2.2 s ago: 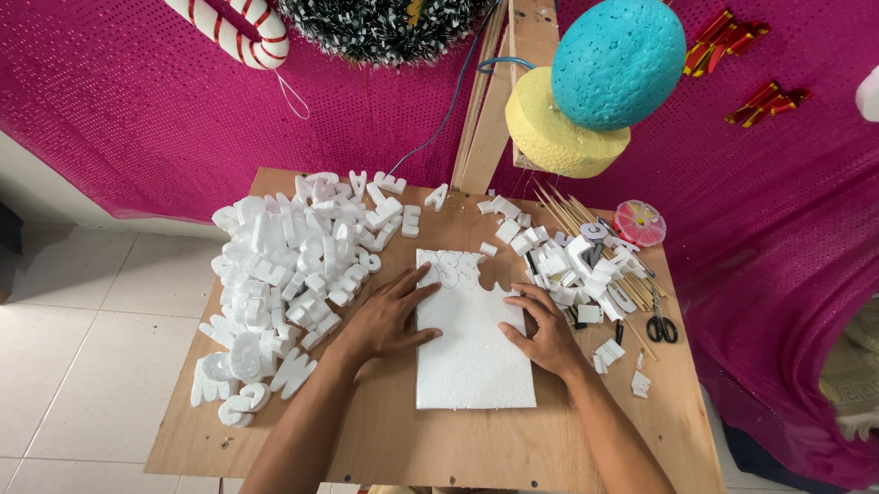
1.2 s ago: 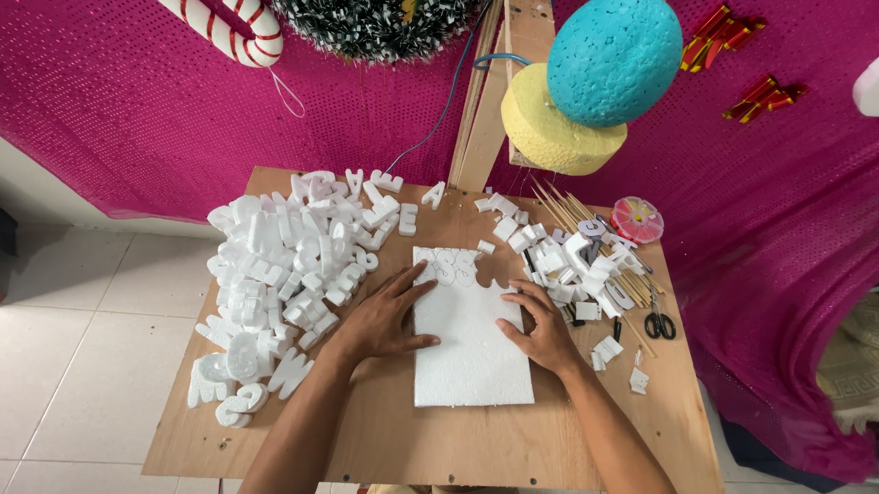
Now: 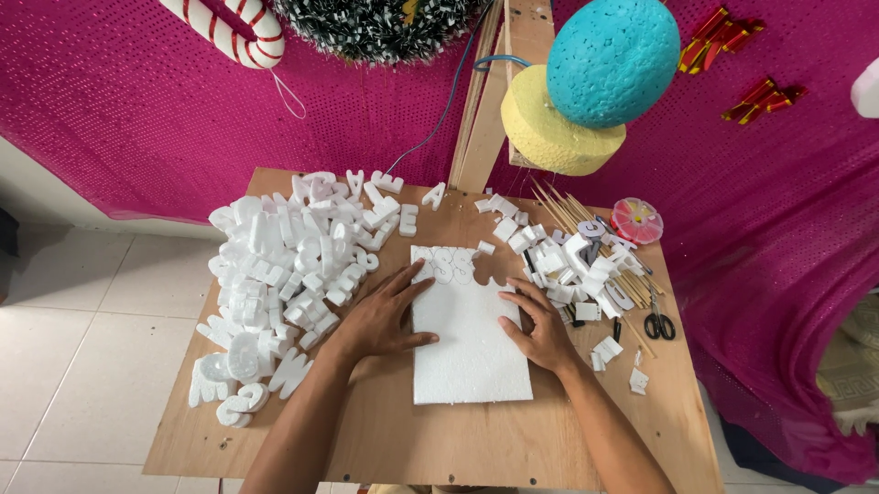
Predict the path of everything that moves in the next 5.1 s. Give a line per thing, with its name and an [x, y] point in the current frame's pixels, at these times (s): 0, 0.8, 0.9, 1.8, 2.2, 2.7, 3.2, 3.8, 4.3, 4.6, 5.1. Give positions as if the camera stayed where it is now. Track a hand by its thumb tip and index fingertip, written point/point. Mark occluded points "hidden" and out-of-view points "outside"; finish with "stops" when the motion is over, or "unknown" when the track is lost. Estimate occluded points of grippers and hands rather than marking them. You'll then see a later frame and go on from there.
left hand: [434, 341]/[432, 281] [435, 336]/[432, 277] [435, 336]/[432, 277] [434, 334]/[434, 273] [433, 328]/[434, 271] [435, 325]/[432, 270] stops

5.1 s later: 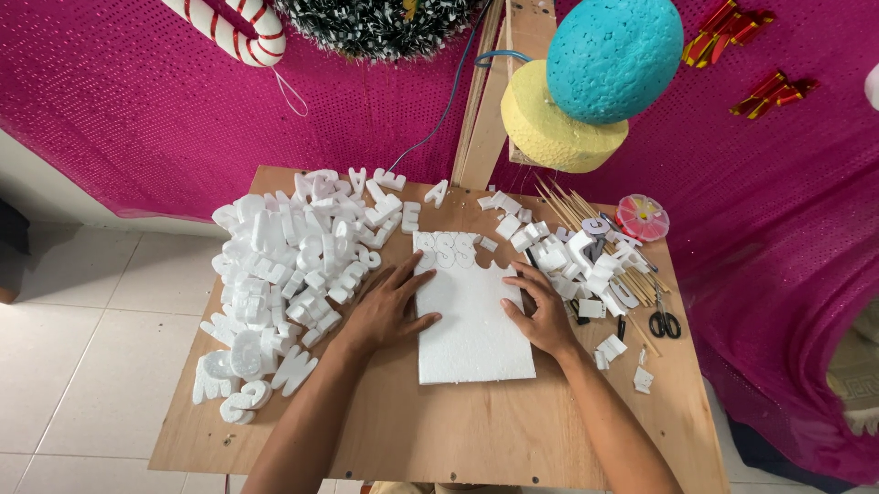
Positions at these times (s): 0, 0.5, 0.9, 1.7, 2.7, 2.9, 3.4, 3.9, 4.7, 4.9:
white foam sheet with traced letters: [472, 312] [471, 314] [471, 314] [463, 343] [473, 413] [475, 418] [480, 430] [475, 417] [458, 384] [461, 379]
thin white foam offcut strip: hidden hidden hidden hidden [464, 308] [476, 312] [507, 304] [555, 276] hidden hidden
left hand: [438, 317]/[434, 272] [433, 322]/[430, 275] [432, 323]/[430, 275] [428, 318]/[416, 282] [452, 377]/[445, 317] [453, 379]/[448, 320] [462, 388]/[456, 326] [458, 369]/[451, 313] [442, 321]/[429, 293] [447, 327]/[437, 296]
right hand: [502, 302]/[503, 281] [500, 307]/[500, 284] [499, 307]/[500, 284] [493, 329]/[491, 304] [467, 315]/[464, 301] [485, 314]/[478, 304] [504, 309]/[496, 298] [550, 292]/[552, 276] [475, 376]/[487, 332] [481, 374]/[494, 332]

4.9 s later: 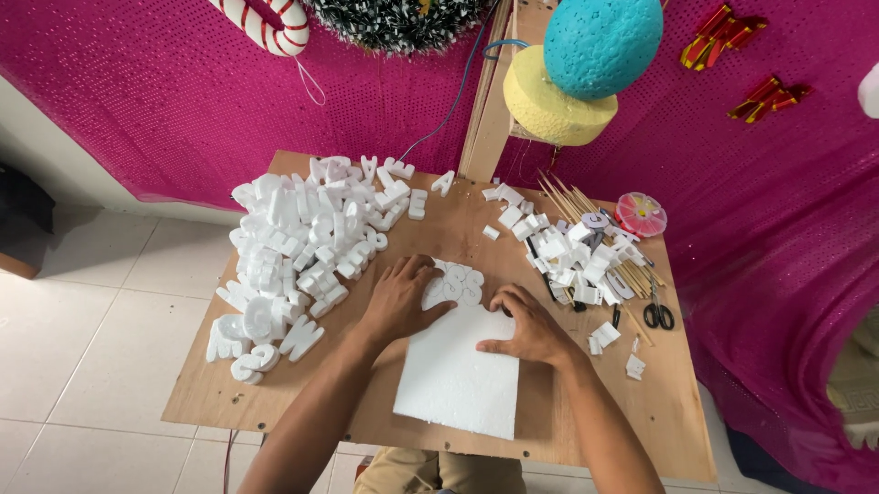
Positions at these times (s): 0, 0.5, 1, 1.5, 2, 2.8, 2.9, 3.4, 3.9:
white foam sheet with traced letters: [460, 355] [459, 343] [462, 321] stops
left hand: [449, 305]/[440, 276] [444, 284]/[440, 264] [430, 357]/[449, 312] [420, 385]/[453, 320] stops
right hand: [479, 352]/[493, 314] [479, 330]/[494, 303] [489, 305]/[491, 286] [490, 313]/[490, 291] [490, 306]/[492, 286] stops

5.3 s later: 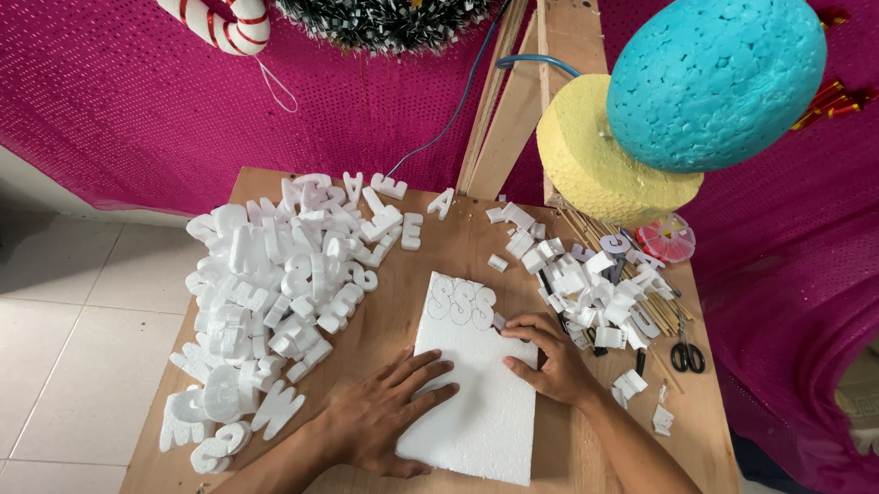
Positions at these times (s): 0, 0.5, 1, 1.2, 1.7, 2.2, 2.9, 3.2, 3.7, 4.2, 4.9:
left hand: [430, 475]/[456, 387] [432, 471]/[456, 387] [434, 470]/[458, 385] [436, 468]/[458, 384] [436, 467]/[459, 383] [438, 465]/[456, 390] [440, 463]/[456, 387] [440, 462]/[455, 387] [441, 461]/[456, 385] stops

